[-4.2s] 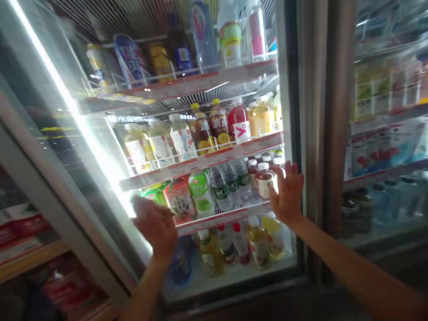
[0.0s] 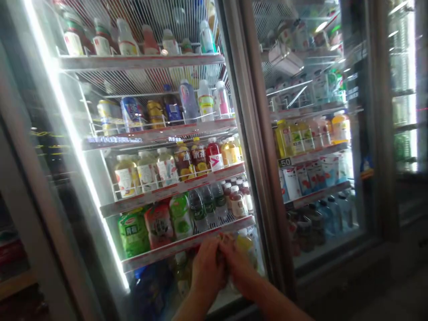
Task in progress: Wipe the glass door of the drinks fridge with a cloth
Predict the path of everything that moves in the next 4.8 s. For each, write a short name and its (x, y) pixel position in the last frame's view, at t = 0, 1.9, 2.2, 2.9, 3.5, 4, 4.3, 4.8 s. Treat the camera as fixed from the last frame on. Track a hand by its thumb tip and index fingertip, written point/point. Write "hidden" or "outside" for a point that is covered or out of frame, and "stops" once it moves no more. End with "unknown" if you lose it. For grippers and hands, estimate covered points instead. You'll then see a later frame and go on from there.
small beige cloth: hidden hidden hidden (198, 215) (235, 155) (233, 161) (247, 237) (222, 231)
right hand: (221, 242)/(215, 242) (235, 198)/(226, 187) (238, 181)/(232, 168) (198, 216)/(197, 212) (236, 163)/(230, 154) (233, 175)/(229, 160) (248, 233)/(240, 221) (225, 237)/(213, 229)

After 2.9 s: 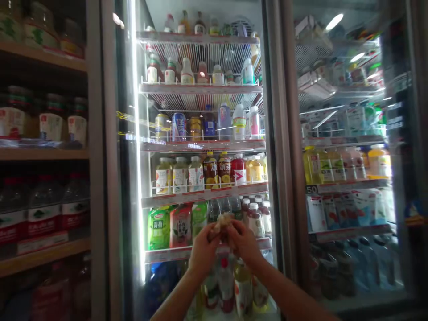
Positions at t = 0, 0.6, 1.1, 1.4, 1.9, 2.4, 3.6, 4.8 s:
small beige cloth: (224, 224) (264, 174) (260, 179) (266, 258) (240, 246) (198, 256) (184, 222) (154, 199)
left hand: (223, 234)/(218, 223) (194, 223)/(194, 211) (183, 233)/(187, 214) (177, 263)/(189, 242) (160, 269)/(170, 245) (147, 283)/(160, 254) (182, 230)/(183, 215) (172, 205)/(160, 193)
right hand: (225, 224)/(222, 220) (264, 181)/(259, 172) (258, 192)/(256, 178) (267, 254)/(261, 239) (243, 252)/(232, 241) (203, 261)/(189, 259) (248, 205)/(246, 192) (249, 208)/(247, 195)

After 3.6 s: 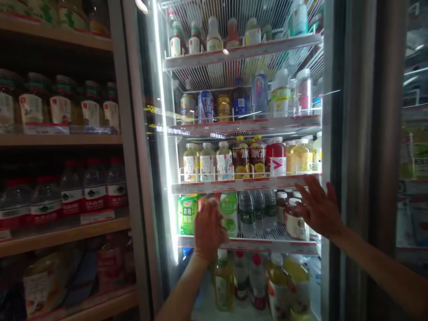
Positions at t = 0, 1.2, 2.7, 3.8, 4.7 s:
small beige cloth: (215, 212) (182, 186) (217, 131) (292, 108) (160, 104)
left hand: (212, 220)/(214, 205) (201, 193)/(188, 180) (231, 134)/(224, 118) (293, 120)/(301, 105) (181, 97)/(167, 88)
right hand: (294, 200)/(294, 183) (295, 204)/(295, 187) (319, 185)/(331, 164) (333, 123)/(351, 94) (302, 117)/(313, 89)

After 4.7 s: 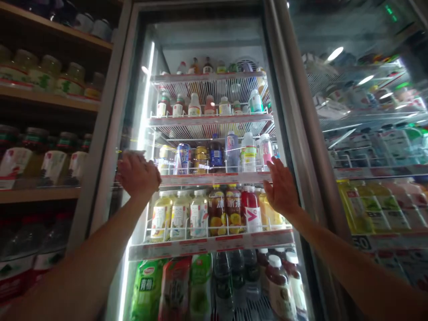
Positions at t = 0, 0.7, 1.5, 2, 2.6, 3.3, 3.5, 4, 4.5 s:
small beige cloth: (134, 162) (129, 164) (222, 142) (187, 155) (131, 174) (156, 187) (237, 196) (216, 196) (157, 199)
left hand: (156, 156)/(144, 147) (146, 163)/(133, 153) (235, 152)/(230, 137) (202, 161)/(194, 146) (155, 174)/(140, 162) (178, 190)/(167, 175) (240, 211)/(240, 190) (223, 208)/(220, 188) (177, 204)/(164, 188)
right hand: (264, 180)/(268, 160) (272, 180)/(278, 161) (282, 180)/(296, 159) (276, 182)/(283, 162) (269, 186)/(271, 169) (259, 190)/(263, 173) (259, 192)/(264, 173) (260, 194)/(264, 176) (264, 199)/(264, 183)

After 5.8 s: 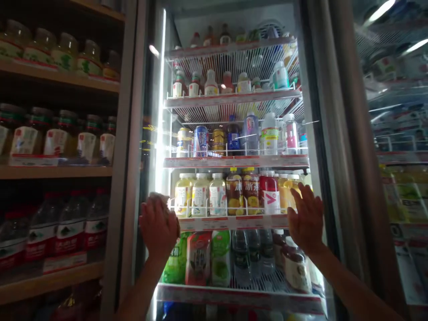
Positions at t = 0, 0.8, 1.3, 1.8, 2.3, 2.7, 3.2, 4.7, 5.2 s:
small beige cloth: (158, 203) (173, 224) (180, 243) (256, 290) (193, 256) (221, 298) (246, 262) (278, 216) (212, 196)
left hand: (177, 210)/(163, 195) (188, 233)/(174, 219) (188, 253)/(183, 236) (253, 305)/(266, 288) (200, 272)/(197, 253) (213, 312)/(225, 298) (246, 279)/(253, 262) (284, 235)/(288, 216) (222, 208)/(215, 191)
right hand: (291, 206)/(294, 186) (271, 227)/(271, 207) (272, 249)/(270, 229) (270, 253)/(269, 232) (272, 262)/(273, 242) (279, 268)/(276, 249) (279, 275)/(277, 253) (296, 242)/(302, 225) (294, 242)/(303, 223)

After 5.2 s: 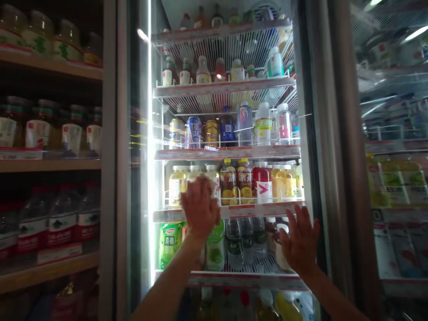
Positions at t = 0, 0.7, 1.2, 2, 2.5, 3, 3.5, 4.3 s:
small beige cloth: (204, 188) (185, 192) (153, 196) (215, 184) (155, 172) (236, 154) (257, 160) (278, 126)
left hand: (214, 200)/(207, 183) (198, 198)/(188, 183) (168, 201)/(152, 187) (222, 200)/(219, 181) (168, 173)/(152, 162) (240, 170)/(242, 151) (261, 176)/(267, 156) (296, 148)/(297, 126)
right hand: (283, 230)/(291, 212) (283, 216)/(287, 197) (284, 216)/(287, 197) (284, 216)/(287, 197) (289, 196)/(297, 176) (289, 193)/(295, 173) (275, 167)/(279, 147) (329, 168)/(345, 138)

